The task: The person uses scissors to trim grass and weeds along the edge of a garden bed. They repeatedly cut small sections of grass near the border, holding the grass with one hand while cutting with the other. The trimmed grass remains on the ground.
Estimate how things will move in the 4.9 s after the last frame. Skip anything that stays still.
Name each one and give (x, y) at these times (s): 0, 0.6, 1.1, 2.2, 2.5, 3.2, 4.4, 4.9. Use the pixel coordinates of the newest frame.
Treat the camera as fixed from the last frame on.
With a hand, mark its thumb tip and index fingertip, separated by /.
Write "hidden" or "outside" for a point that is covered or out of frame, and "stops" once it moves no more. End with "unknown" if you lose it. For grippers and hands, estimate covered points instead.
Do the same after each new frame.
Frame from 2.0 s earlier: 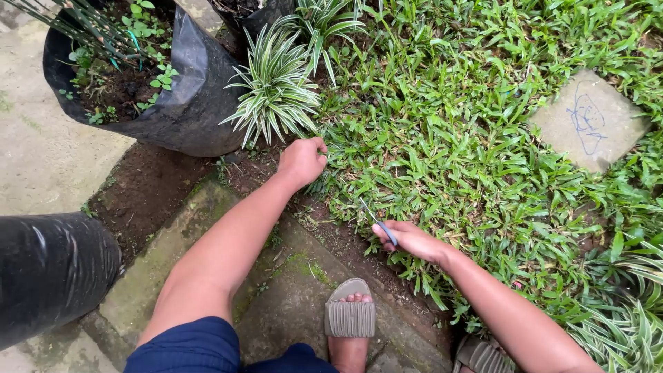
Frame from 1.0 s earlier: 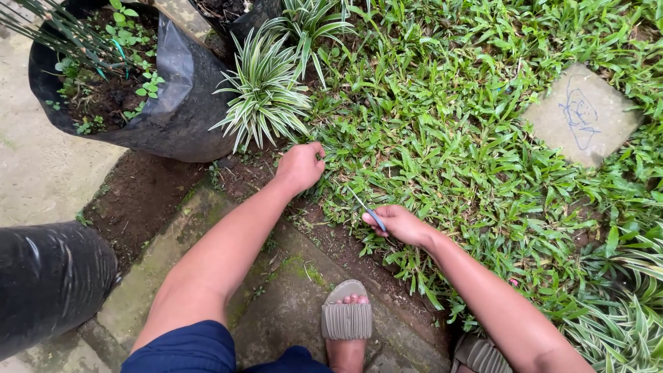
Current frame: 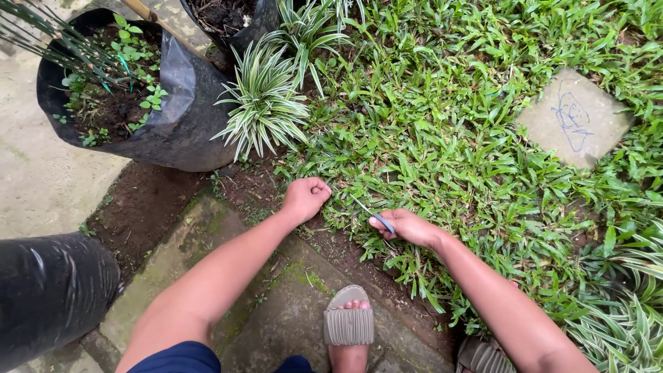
small scissors with gray and red handles: (375, 216) (378, 216) (379, 223) (371, 220) (378, 221) (365, 223) (369, 218) (358, 231)
left hand: (325, 197)/(329, 196) (328, 198)/(331, 197) (326, 200)/(329, 200) (325, 197)/(328, 197) (320, 203)/(323, 201) (319, 202)/(322, 199) (316, 201)/(318, 200) (316, 207)/(319, 205)
right hand: (371, 222)/(381, 235) (373, 222)/(382, 239) (379, 235)/(392, 241) (371, 231)/(385, 238) (373, 230)/(388, 238) (375, 235)/(384, 228) (377, 230)/(387, 225) (352, 236)/(373, 247)

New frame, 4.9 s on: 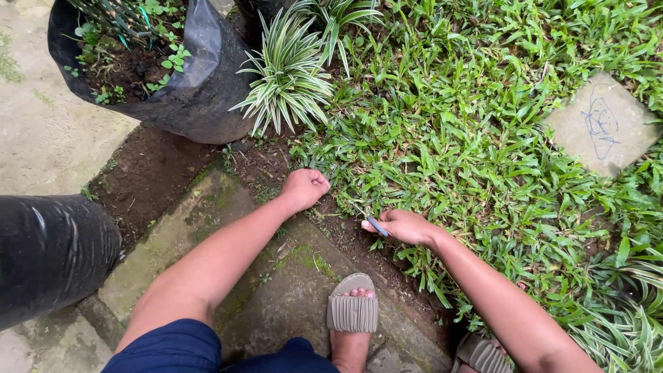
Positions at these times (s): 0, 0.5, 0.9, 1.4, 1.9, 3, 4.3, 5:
small scissors with gray and red handles: (370, 220) (374, 221) (378, 226) (377, 227) (370, 217) (355, 217) (424, 219) outside
left hand: (326, 191)/(329, 189) (326, 194)/(329, 192) (324, 192)/(326, 191) (324, 191)/(326, 190) (325, 191)/(327, 190) (326, 191)/(327, 189) (359, 150)/(363, 149) (518, 110)/(510, 124)
right hand: (364, 225)/(384, 237) (366, 226)/(387, 239) (376, 235)/(395, 243) (375, 237)/(394, 245) (365, 226)/(384, 238) (347, 220)/(354, 237) (424, 228)/(427, 237) (644, 346)/(631, 366)

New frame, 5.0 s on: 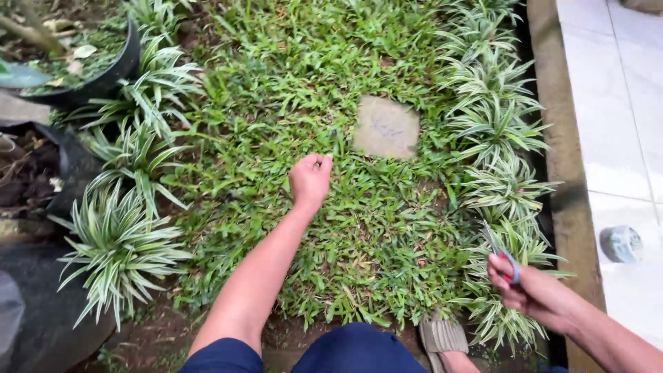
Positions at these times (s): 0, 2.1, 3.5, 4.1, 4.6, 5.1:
small scissors with gray and red handles: (500, 255) outside (411, 275) (409, 277) (405, 275) (405, 280)
left hand: (325, 158)/(326, 172) (367, 276)/(360, 287) (300, 315)/(292, 312) (297, 319)/(289, 317) (326, 303)/(321, 295) (341, 313)/(327, 310)
right hand: (491, 261)/(495, 279) outside (419, 282)/(422, 287) (414, 286)/(419, 289) (411, 286)/(414, 288) (412, 291)/(418, 292)

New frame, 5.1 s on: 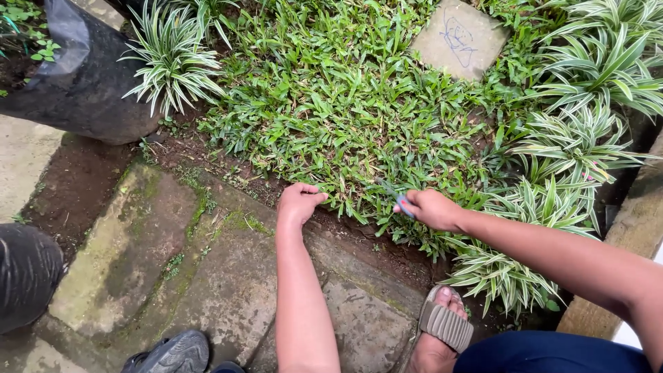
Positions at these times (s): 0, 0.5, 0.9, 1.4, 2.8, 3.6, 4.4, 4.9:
small scissors with gray and red handles: (399, 199) (398, 205) (378, 218) (368, 214) (376, 203) (370, 189) (413, 239) (394, 220)
left hand: (324, 199)/(315, 194) (326, 211)/(325, 213) (321, 196)/(321, 195) (315, 189)/(316, 189) (305, 191)/(305, 189) (291, 190)/(293, 186) (319, 174)/(324, 169) (315, 175)/(319, 169)
right hand: (400, 210)/(407, 217) (395, 215)/(405, 220) (377, 225)/(393, 222) (366, 222)/(390, 222) (368, 212)/(386, 217) (371, 198)/(379, 209) (424, 247)/(423, 225) (419, 227)/(420, 214)

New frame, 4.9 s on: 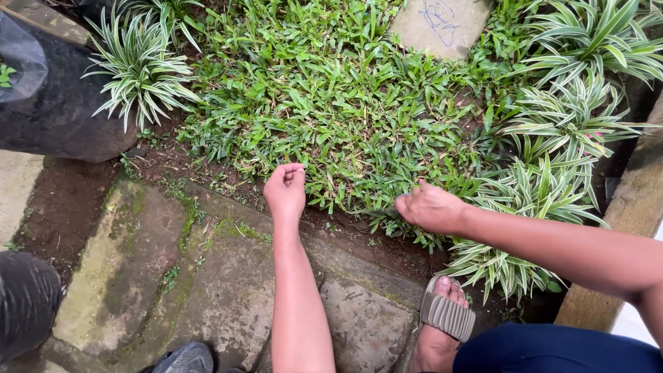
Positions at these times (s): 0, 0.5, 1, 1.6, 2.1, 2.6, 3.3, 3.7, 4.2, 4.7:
small scissors with gray and red handles: (388, 212) (406, 189) (435, 163) (416, 155) (371, 165) (433, 141) (469, 119) (472, 108) (464, 114) (463, 124)
left hand: (301, 176)/(304, 169) (299, 176)/(301, 169) (305, 176)/(306, 170) (317, 177)/(321, 171) (339, 181)/(341, 176) (352, 183)/(353, 171) (360, 185)/(356, 175) (361, 184)/(356, 174) (374, 181)/(374, 172) (385, 186)/(385, 175)
right hand: (414, 217)/(414, 205) (417, 201)/(432, 196) (443, 181)/(458, 171) (424, 169)/(438, 161) (367, 180)/(384, 172) (429, 156)/(451, 151) (464, 132)/(483, 127) (471, 120)/(480, 121) (462, 125)/(474, 128) (450, 132)/(475, 142)

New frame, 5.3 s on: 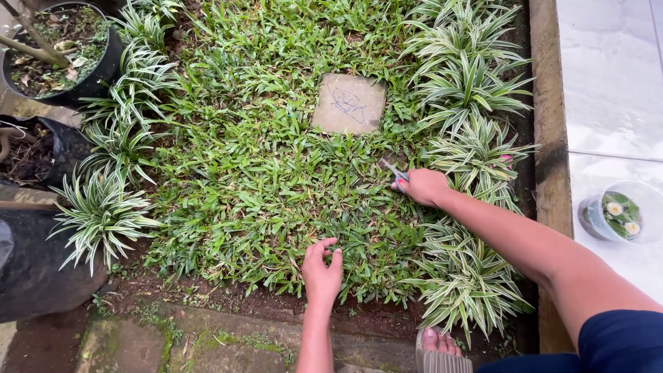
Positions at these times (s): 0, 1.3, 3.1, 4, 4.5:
small scissors with gray and red handles: (397, 174) (391, 161) (295, 112) (248, 176) (243, 176)
left hand: (340, 253)/(338, 242) (377, 204)/(376, 193) unknown
right hand: (391, 182)/(410, 191) (389, 172)/(398, 180) (303, 128)/(317, 128) (254, 184)/(267, 165) (248, 185)/(264, 166)

